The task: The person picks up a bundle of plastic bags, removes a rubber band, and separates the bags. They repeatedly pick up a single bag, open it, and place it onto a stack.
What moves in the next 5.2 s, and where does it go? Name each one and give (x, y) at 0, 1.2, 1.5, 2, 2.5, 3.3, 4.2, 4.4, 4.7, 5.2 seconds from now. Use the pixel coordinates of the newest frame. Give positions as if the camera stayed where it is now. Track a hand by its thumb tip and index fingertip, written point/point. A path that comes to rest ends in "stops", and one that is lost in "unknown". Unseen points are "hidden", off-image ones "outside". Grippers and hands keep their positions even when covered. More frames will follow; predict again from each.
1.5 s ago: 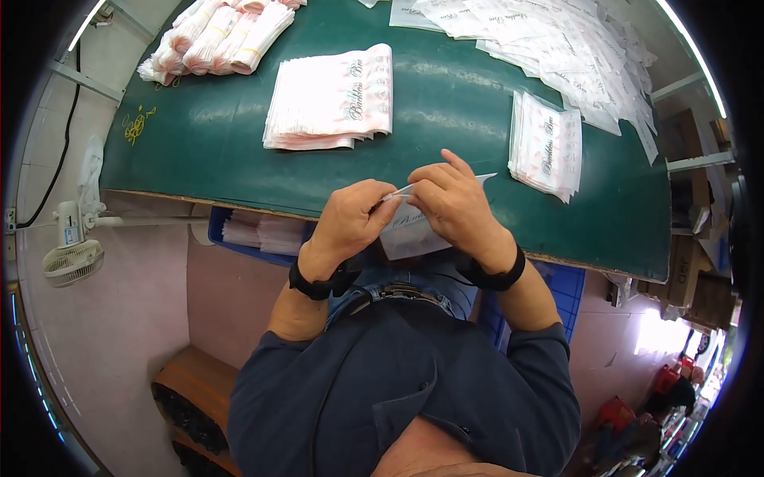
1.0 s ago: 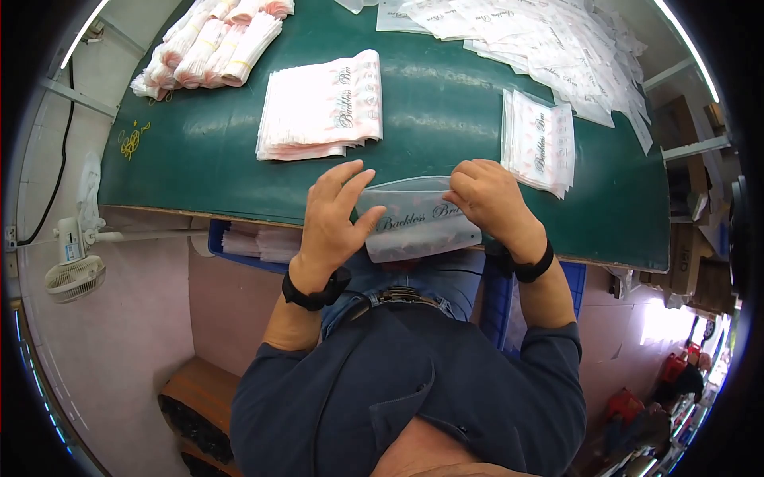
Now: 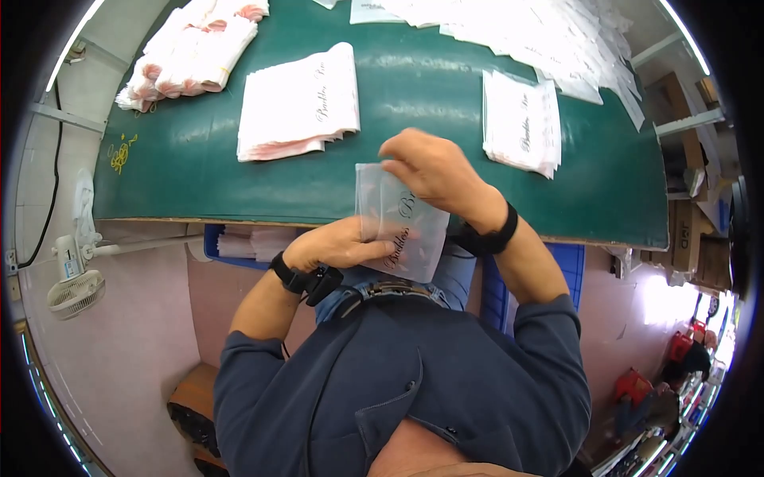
frosted printed zip bag: (402, 223) (521, 106) (527, 121) (522, 119) stops
frosted printed zip bag: (327, 91) (327, 91) (327, 91) (327, 91) (327, 91) (327, 91) (326, 93) (327, 94) (325, 87) (363, 161)
left hand: (393, 257)/(414, 237) (495, 113)/(487, 82) (516, 159)/(516, 135) (512, 159)/(520, 140) (505, 133)/(504, 114) (294, 125)/(278, 111) (302, 144)/(287, 123) (307, 143)/(296, 119) (304, 131)/(294, 107) (330, 144)/(328, 123)
right hand: (384, 178)/(384, 166) (556, 105)/(556, 107) (546, 124)/(552, 125) (519, 121)/(532, 98) (516, 121)/(532, 99) (352, 129)/(348, 101) (339, 133)/(338, 117) (339, 134)/(339, 118) (339, 135)/(339, 117) (366, 128)/(359, 113)

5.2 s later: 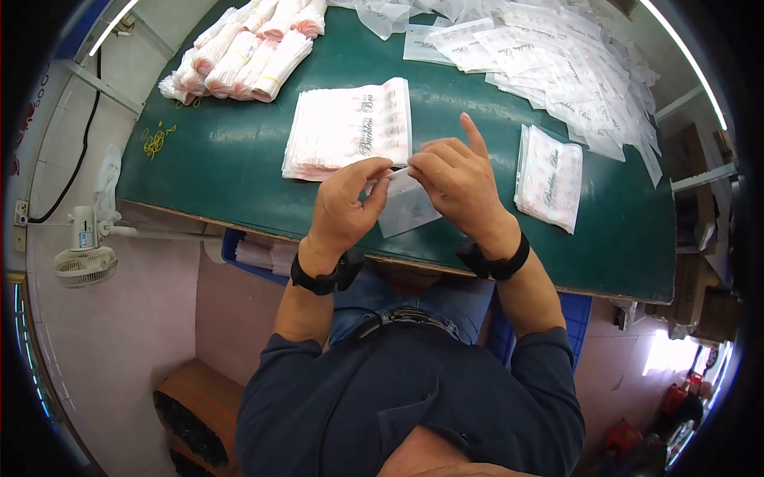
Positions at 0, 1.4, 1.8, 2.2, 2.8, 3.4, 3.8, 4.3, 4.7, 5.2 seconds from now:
frosted printed zip bag: (408, 200) (433, 237) (426, 247) (419, 233) (430, 254) (430, 277) (399, 199) (425, 211) (529, 184) (553, 177)
left hand: (385, 181)/(387, 162) (402, 211)/(400, 203) (403, 216)/(402, 210) (382, 213)/(376, 201) (405, 268)/(412, 265) (417, 312)/(445, 300) (406, 238)/(422, 208) (398, 202)/(405, 190) (508, 190)/(502, 147) (483, 206)/(484, 182)
right hand: (420, 171)/(417, 158) (413, 210)/(411, 206) (421, 212)/(422, 208) (465, 220)/(474, 214) (419, 211)/(422, 200) (403, 235)/(411, 226) (441, 235)/(440, 225) (459, 218)/(462, 217) (567, 185)/(561, 194) (565, 173)/(579, 159)

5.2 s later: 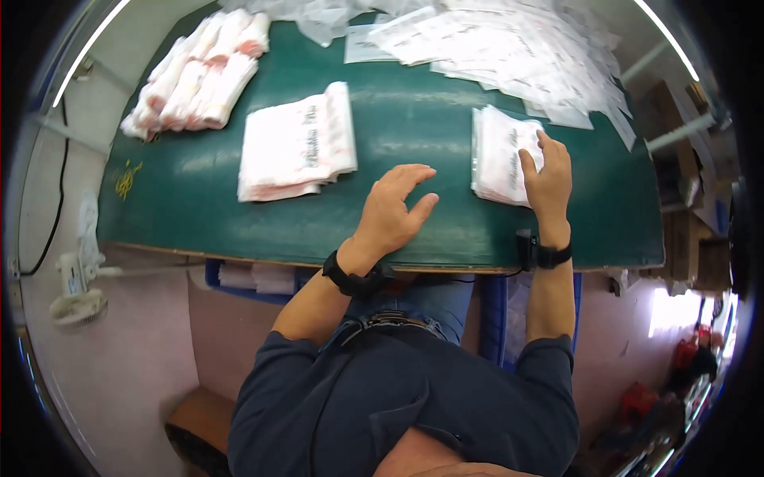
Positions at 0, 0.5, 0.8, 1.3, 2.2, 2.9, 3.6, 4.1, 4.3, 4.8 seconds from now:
frosted printed zip bag: (321, 131) (321, 131) (321, 131) (320, 137) (322, 135) (319, 132) (367, 230) (380, 231) (378, 231) (388, 238)
left hand: (433, 200)/(431, 175) (285, 181)/(269, 167) (285, 186)/(270, 169) (288, 180)/(279, 163) (297, 184)/(281, 165) (296, 159)/(279, 144) (347, 203)/(345, 200) (335, 217)/(333, 214) (339, 223)/(337, 217) (348, 227)/(345, 219)
right hand: (522, 151)/(535, 134) (334, 157)/(349, 137) (338, 164)/(356, 146) (337, 169)/(352, 150) (330, 178)/(321, 154) (328, 185)/(323, 159) (379, 195)/(381, 193) (402, 197)/(404, 196) (396, 198)/(394, 193) (361, 229)/(355, 222)

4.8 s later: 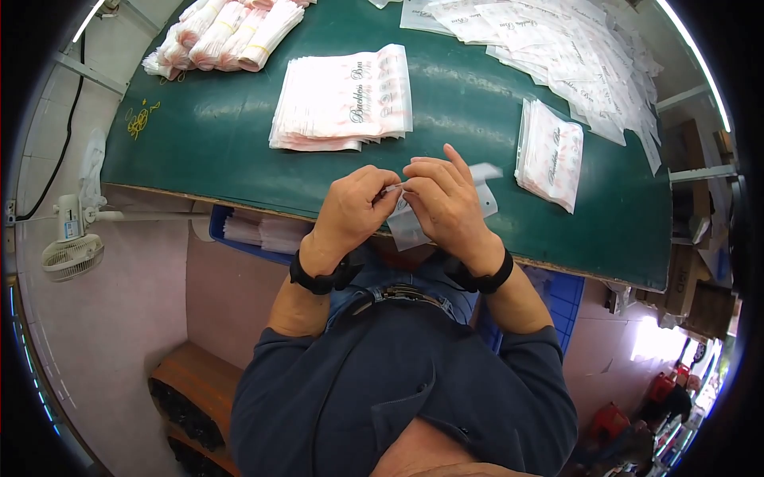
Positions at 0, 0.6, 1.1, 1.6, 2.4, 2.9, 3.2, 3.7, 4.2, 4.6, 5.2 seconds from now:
frosted printed zip bag: (439, 209) (419, 205) (422, 209) (427, 243) (422, 183) (561, 145) (557, 152) stops
left hand: (397, 190)/(395, 181) (379, 173)/(373, 155) (411, 213)/(420, 200) (421, 277)/(444, 265) (385, 172)/(399, 148) (469, 194)/(470, 163) (442, 200)/(443, 173) (330, 137)/(316, 116) (326, 133)/(314, 112) (324, 133)/(313, 115) (329, 128)/(328, 113)
right hand: (410, 195)/(408, 186) (459, 197)/(469, 189) (421, 167)/(429, 161) (408, 196)/(415, 191) (447, 215)/(450, 211) (581, 167)/(580, 170) (575, 171)/(588, 161) (390, 114)/(397, 90) (388, 126)/(395, 99) (382, 123)/(400, 93) (388, 114)/(402, 75)

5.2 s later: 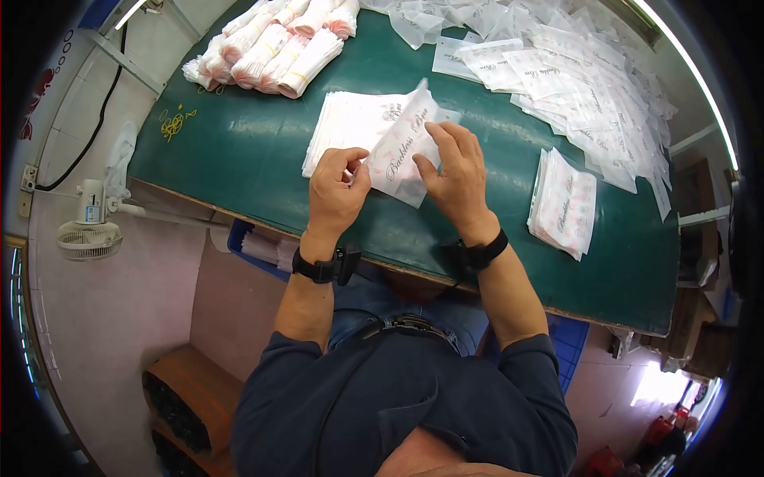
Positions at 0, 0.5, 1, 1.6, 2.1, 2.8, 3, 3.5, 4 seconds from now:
frosted printed zip bag: (408, 149) (428, 230) (429, 240) (431, 248) (425, 248) (432, 251) (430, 259) (445, 291) (416, 215)
left hand: (363, 167)/(363, 153) (403, 206)/(399, 195) (408, 209)/(406, 202) (410, 213)/(409, 209) (404, 218)/(402, 212) (422, 236)/(424, 225) (430, 259)/(430, 255) (428, 332)/(452, 320) (421, 261)/(434, 222)
right hand: (417, 160)/(433, 125) (433, 197)/(433, 186) (421, 211)/(421, 201) (423, 214)/(422, 208) (436, 221)/(442, 212) (442, 228)/(447, 217) (442, 215)/(447, 206) (412, 248)/(423, 244) (484, 226)/(499, 200)

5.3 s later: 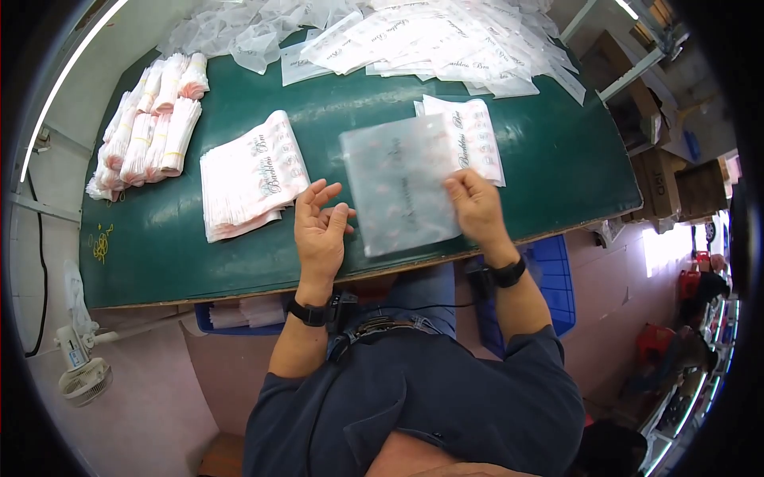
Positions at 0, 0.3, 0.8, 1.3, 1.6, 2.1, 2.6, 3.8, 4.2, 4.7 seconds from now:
frosted printed zip bag: (402, 185) (465, 138) stops
frosted printed zip bag: (271, 161) (271, 161) (271, 161) (272, 162) (272, 163) (272, 163) (272, 164) (271, 166) (271, 167) (307, 221)
left hand: (338, 204)/(337, 193) (317, 222)/(308, 207) (248, 228)/(236, 218) (255, 212)/(239, 208) (254, 218)/(238, 212) (257, 215)/(241, 213) (255, 211)/(250, 207) (256, 224)/(245, 216) (253, 216)/(254, 210) (275, 226)/(271, 219)
right hand: (446, 181)/(445, 187) (494, 141)/(497, 139) (288, 203)/(279, 186) (288, 202)/(280, 181) (285, 207)/(268, 184) (285, 208)/(270, 189) unknown

